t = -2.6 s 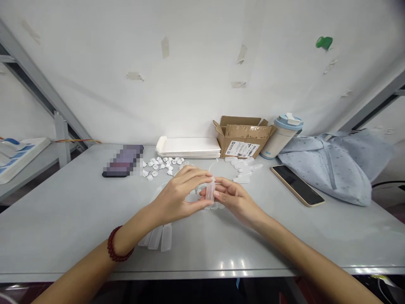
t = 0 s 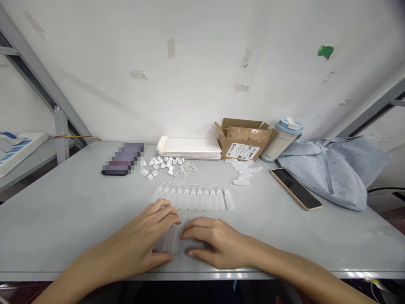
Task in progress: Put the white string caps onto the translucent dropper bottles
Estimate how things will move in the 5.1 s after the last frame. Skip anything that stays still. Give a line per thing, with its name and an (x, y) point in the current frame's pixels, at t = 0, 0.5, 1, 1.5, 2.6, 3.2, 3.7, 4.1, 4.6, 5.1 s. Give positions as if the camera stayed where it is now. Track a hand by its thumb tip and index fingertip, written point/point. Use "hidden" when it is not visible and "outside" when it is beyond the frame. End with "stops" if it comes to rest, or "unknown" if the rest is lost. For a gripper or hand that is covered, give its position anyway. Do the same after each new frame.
translucent dropper bottle: (241, 182) (241, 182) (241, 182) (241, 181) (239, 179) (226, 180) (227, 184) (226, 185) (224, 186) (221, 189)
white string cap: hidden hidden hidden hidden (188, 165) (205, 180) (204, 183) (204, 189) (206, 187) (207, 186)
left hand: (168, 255)/(181, 233) (189, 188)/(188, 187) (179, 173)/(188, 175) (179, 173)/(191, 173) (185, 171)/(194, 163) (199, 185)/(208, 182) (202, 186)/(208, 182) (202, 193)/(205, 192) (205, 188)/(206, 192) (206, 186)/(207, 190)
right hand: (191, 257)/(179, 240) (213, 199)/(207, 199) (245, 173)/(236, 172) (247, 179)/(238, 176) (243, 183)/(234, 178) (229, 184)/(220, 175) (226, 188)/(218, 179) (226, 188)/(219, 180) (225, 189)/(217, 181) (222, 193)/(213, 184)

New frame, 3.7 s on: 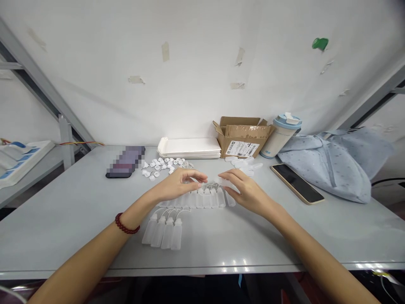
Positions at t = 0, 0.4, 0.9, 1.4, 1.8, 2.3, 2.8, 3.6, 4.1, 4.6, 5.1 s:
translucent dropper bottle: (225, 182) (224, 182) (223, 183) (220, 186) (218, 189) (219, 191) (219, 193) (219, 192) (218, 193) (218, 189) (215, 195)
white string cap: (204, 182) (205, 187) (207, 186) (208, 185) (209, 185) (210, 187) (211, 189) (213, 186) (211, 185) (212, 182) (206, 204)
left hand: (202, 185)/(208, 180) (203, 191)/(206, 191) (206, 187)/(207, 190) (207, 185)/(208, 188) (209, 187)/(210, 189) (211, 189)/(211, 190) (212, 192)/(211, 194) (214, 188)/(213, 189) (212, 188)/(212, 186) (218, 196)/(221, 180) (215, 202)/(214, 193)
right hand: (226, 186)/(218, 177) (226, 186)/(219, 178) (225, 187)/(217, 179) (223, 190)/(213, 182) (221, 193)/(210, 185) (218, 195)/(210, 187) (216, 197)/(212, 190) (216, 196)/(214, 185) (215, 197)/(212, 185) (216, 189)/(218, 183) (209, 198)/(210, 190)

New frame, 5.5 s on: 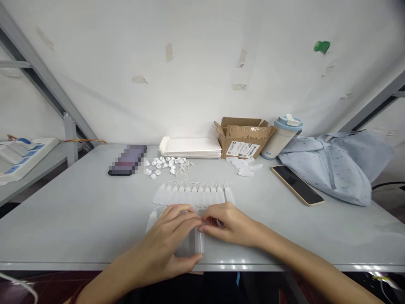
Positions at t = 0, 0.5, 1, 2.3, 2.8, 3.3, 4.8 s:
translucent dropper bottle: (198, 240) (186, 231) stops
white string cap: (199, 224) (187, 217) stops
left hand: (196, 248)/(203, 226) (182, 240)/(192, 221) (168, 247)/(173, 216) (181, 172)/(180, 173) (173, 169)/(184, 166) (172, 171)/(184, 167) (175, 165)/(187, 161)
right hand: (200, 229)/(203, 229) (197, 241)/(196, 233) (195, 256)/(188, 239) (222, 184)/(223, 190) (235, 170)/(233, 164) (232, 173)/(232, 164) (237, 171)/(234, 167)

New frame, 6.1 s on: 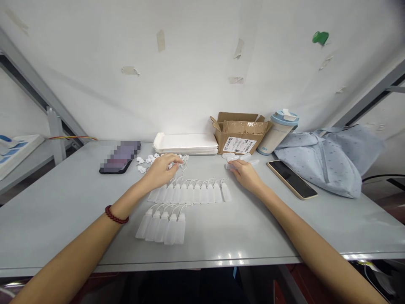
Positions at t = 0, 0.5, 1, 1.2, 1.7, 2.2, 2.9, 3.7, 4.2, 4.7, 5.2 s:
translucent dropper bottle: (234, 166) (235, 163) (236, 164) (234, 162) (214, 174) (215, 174) (215, 174) (213, 183) (214, 186) (214, 190) (209, 190)
white string cap: (180, 162) (182, 159) (183, 159) (183, 159) (195, 171) (196, 172) (197, 172) (201, 181) (203, 183) stops
left hand: (177, 163)/(183, 163) (178, 159)/(182, 158) (177, 157)/(180, 155) (183, 159)/(183, 160) (195, 171)/(196, 172) (196, 172)/(197, 173) (197, 172)/(198, 174) (202, 181)/(203, 184) (205, 183)/(205, 187) (207, 184)/(206, 188) (207, 187)/(204, 194)
right hand: (233, 168)/(227, 164) (231, 164)/(227, 159) (231, 163)/(227, 156) (229, 164)/(227, 156) (217, 178)/(217, 172) (217, 178)/(218, 172) (217, 178)/(218, 172) (213, 186)/(213, 181) (212, 188)/(210, 184) (212, 192)/(206, 187) (211, 194)/(203, 190)

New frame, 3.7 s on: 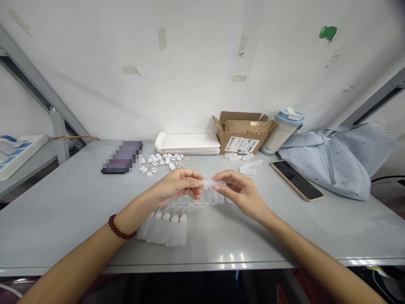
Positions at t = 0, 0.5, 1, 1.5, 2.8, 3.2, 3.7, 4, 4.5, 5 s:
translucent dropper bottle: (215, 184) (217, 187) (216, 191) (211, 192) (211, 192) (201, 228) (195, 237) (193, 232) stops
white string cap: (203, 182) (205, 184) (207, 184) (205, 186) (213, 177) hidden hidden hidden (194, 214) (192, 217)
left hand: (204, 182)/(205, 185) (207, 185)/(207, 188) (209, 185)/(208, 189) (209, 188)/(206, 195) (212, 200)/(222, 183) (195, 235)/(208, 215) (188, 246)/(202, 230) (185, 241)/(199, 227) (184, 242)/(197, 225) (185, 166)/(189, 168)
right hand: (216, 187)/(215, 182) (214, 189)/(212, 185) (214, 193)/(208, 188) (213, 195)/(205, 191) (212, 184)/(212, 183) (200, 214)/(206, 216) (200, 234)/(207, 239) (201, 239)/(202, 239) (200, 241)/(196, 233) (219, 186)/(218, 191)

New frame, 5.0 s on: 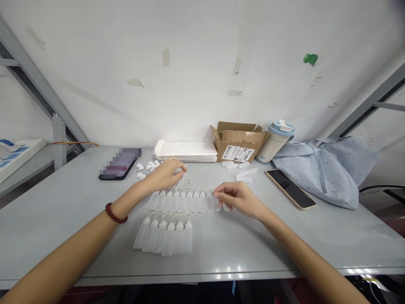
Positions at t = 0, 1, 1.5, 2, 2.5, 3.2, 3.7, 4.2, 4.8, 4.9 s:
translucent dropper bottle: (244, 179) (242, 179) (241, 179) (226, 183) (211, 194) stops
white string cap: hidden (176, 171) (176, 166) (186, 169) (200, 188) (202, 189) (202, 189) (204, 190) (204, 187) (205, 187)
left hand: (182, 173)/(187, 175) (176, 173)/(189, 166) (178, 167)/(183, 154) (186, 172)/(190, 170) (200, 188)/(204, 188) (201, 190)/(204, 192) (203, 191)/(202, 191) (203, 192)/(203, 193) (201, 189)/(206, 189) (201, 188)/(206, 189)
right hand: (215, 194)/(214, 199) (247, 181)/(242, 179) (247, 182)/(242, 180) (226, 186)/(221, 181) (212, 199)/(206, 190) (211, 200)/(205, 187) (210, 201)/(201, 187) (210, 201)/(202, 190) (213, 198)/(205, 188) (213, 197)/(205, 187)

